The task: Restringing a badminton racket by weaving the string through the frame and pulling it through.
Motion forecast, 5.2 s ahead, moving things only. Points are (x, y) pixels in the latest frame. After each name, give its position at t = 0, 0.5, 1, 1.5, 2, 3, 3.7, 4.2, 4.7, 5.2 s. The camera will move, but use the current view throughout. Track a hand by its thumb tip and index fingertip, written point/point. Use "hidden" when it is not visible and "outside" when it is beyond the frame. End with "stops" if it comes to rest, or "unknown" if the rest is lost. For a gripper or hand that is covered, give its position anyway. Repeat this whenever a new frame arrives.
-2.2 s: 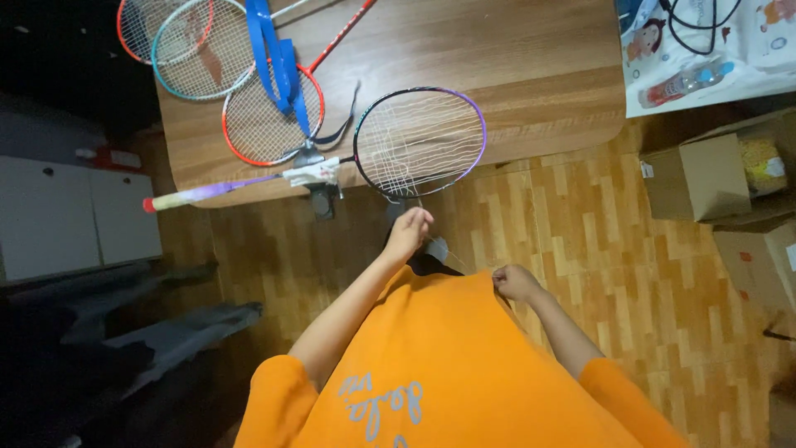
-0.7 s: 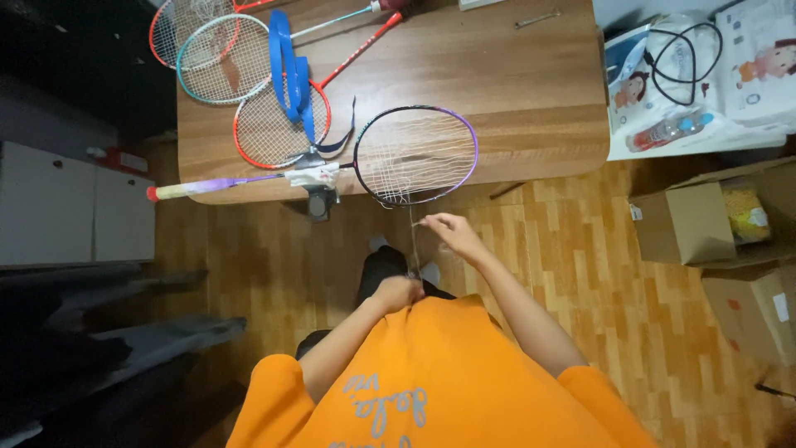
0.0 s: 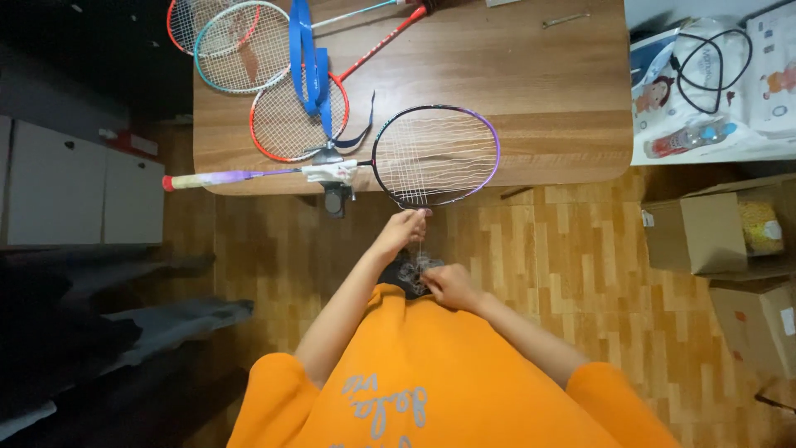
white racket string: (422, 249) (437, 207) (423, 207) (420, 206) (420, 202) (420, 197) (418, 191) (423, 160) (416, 138) (412, 137)
left hand: (422, 213)/(428, 214) (420, 203)/(427, 211) (415, 196)/(426, 200) (413, 193)/(425, 195) (412, 194)/(425, 194) (415, 197)/(420, 200) (414, 200)/(419, 201) (417, 197)/(417, 205) (419, 196)/(421, 197) (418, 196)/(420, 195)
right hand: (425, 281)/(430, 283) (455, 211)/(441, 213) (426, 207)/(427, 201) (422, 201)/(423, 197) (422, 201)/(424, 196) (422, 195)/(435, 188) (421, 189)/(422, 183) (426, 134)/(427, 136) (412, 101)/(413, 100) (408, 98)/(408, 99)

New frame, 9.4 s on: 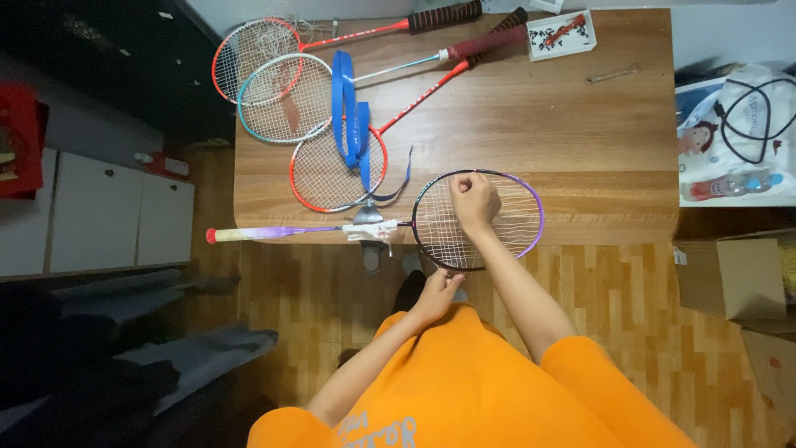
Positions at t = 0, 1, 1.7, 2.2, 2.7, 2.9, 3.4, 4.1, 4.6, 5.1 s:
white racket string: (451, 220) (453, 222) (452, 221) (453, 223) (452, 222) (451, 223) (451, 219) (459, 192) stops
left hand: (459, 278)/(462, 276) (458, 279)/(460, 279) (459, 279)/(460, 280) (459, 280)/(459, 281) (458, 279)/(461, 279) (457, 279)/(459, 278) (454, 278)/(454, 278) (455, 177)/(463, 173) stops

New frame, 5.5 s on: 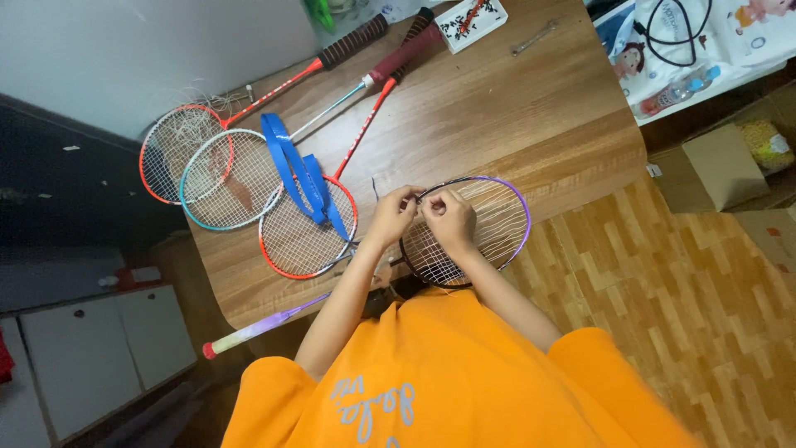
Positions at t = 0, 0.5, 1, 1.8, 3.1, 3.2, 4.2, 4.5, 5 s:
white racket string: (420, 207) (422, 204) (423, 204) (423, 203) (371, 162) (357, 153) (277, 106) (218, 121) (371, 99)
left hand: (411, 201)/(423, 190) (418, 203)/(423, 189) (421, 202)/(423, 186) (423, 203)/(425, 188) (315, 113)/(325, 115) (271, 137)/(272, 139) (270, 115)/(275, 120) (202, 137)/(212, 110) (382, 207)/(393, 198)
right hand: (427, 204)/(431, 205) (429, 203)/(431, 205) (430, 202)/(433, 205) (430, 201)/(433, 203) (418, 184)/(424, 182) (419, 165)/(425, 174) (411, 192)/(414, 185) (407, 137)/(408, 145) (337, 23)/(334, 24)

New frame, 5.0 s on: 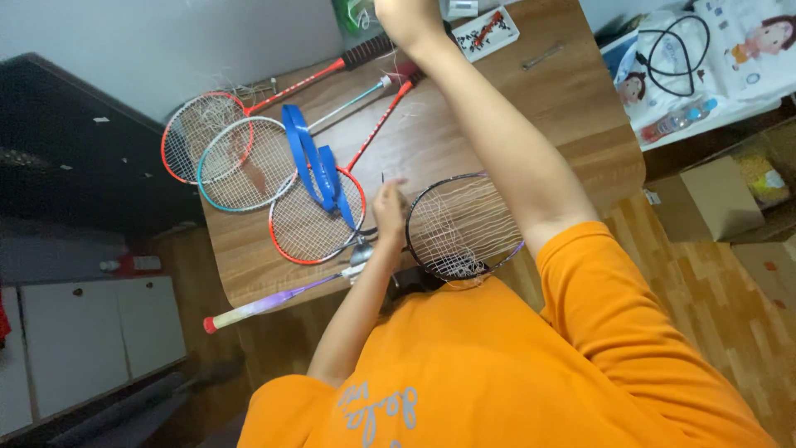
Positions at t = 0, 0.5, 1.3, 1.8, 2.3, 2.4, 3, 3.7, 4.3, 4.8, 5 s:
white racket string: (397, 75) (388, 63) (407, 118) (403, 94) (317, 89) (346, 110) (375, 58) (390, 109) (387, 88) (318, 96) (314, 92)
left hand: (395, 187)/(406, 180) (414, 156)/(417, 152) (356, 166)/(357, 175) (408, 154)/(407, 155) (301, 77)/(303, 84) (336, 114)/(334, 121) (397, 152)/(396, 152) (388, 119)/(389, 119) (431, 160)/(431, 164) (296, 62)/(303, 63) (302, 76)/(308, 86)
right hand: outside (367, 4)/outside (422, 84)/(416, 99) (407, 66)/(391, 41) (424, 163)/(425, 166) (417, 130)/(418, 133) outside (429, 178)/(436, 175) (398, 38)/(397, 48) (421, 179)/(424, 175) (421, 150)/(423, 154)

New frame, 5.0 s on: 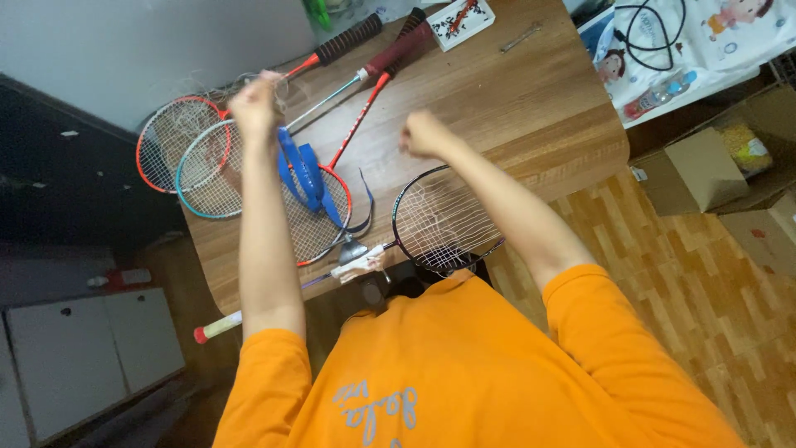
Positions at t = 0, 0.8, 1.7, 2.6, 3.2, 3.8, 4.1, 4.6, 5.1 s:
white racket string: (286, 90) (345, 104) (394, 135) (361, 55) (409, 126) (419, 146) (408, 165) stops
left hand: (271, 74)/(279, 84) (316, 74)/(325, 80) (417, 159)/(420, 164) (383, 58)/(390, 44) (401, 117)/(416, 110) (413, 140)/(424, 133) (394, 191)/(391, 201) (418, 198)/(416, 201) (392, 167)/(395, 165)
right hand: (402, 142)/(404, 146) (407, 175)/(410, 175) (405, 111)/(402, 115) (388, 178)/(396, 175) (416, 128)/(421, 134) (429, 159)/(434, 157) (433, 169)/(430, 167) (428, 185)/(424, 176) (426, 185)/(424, 178)

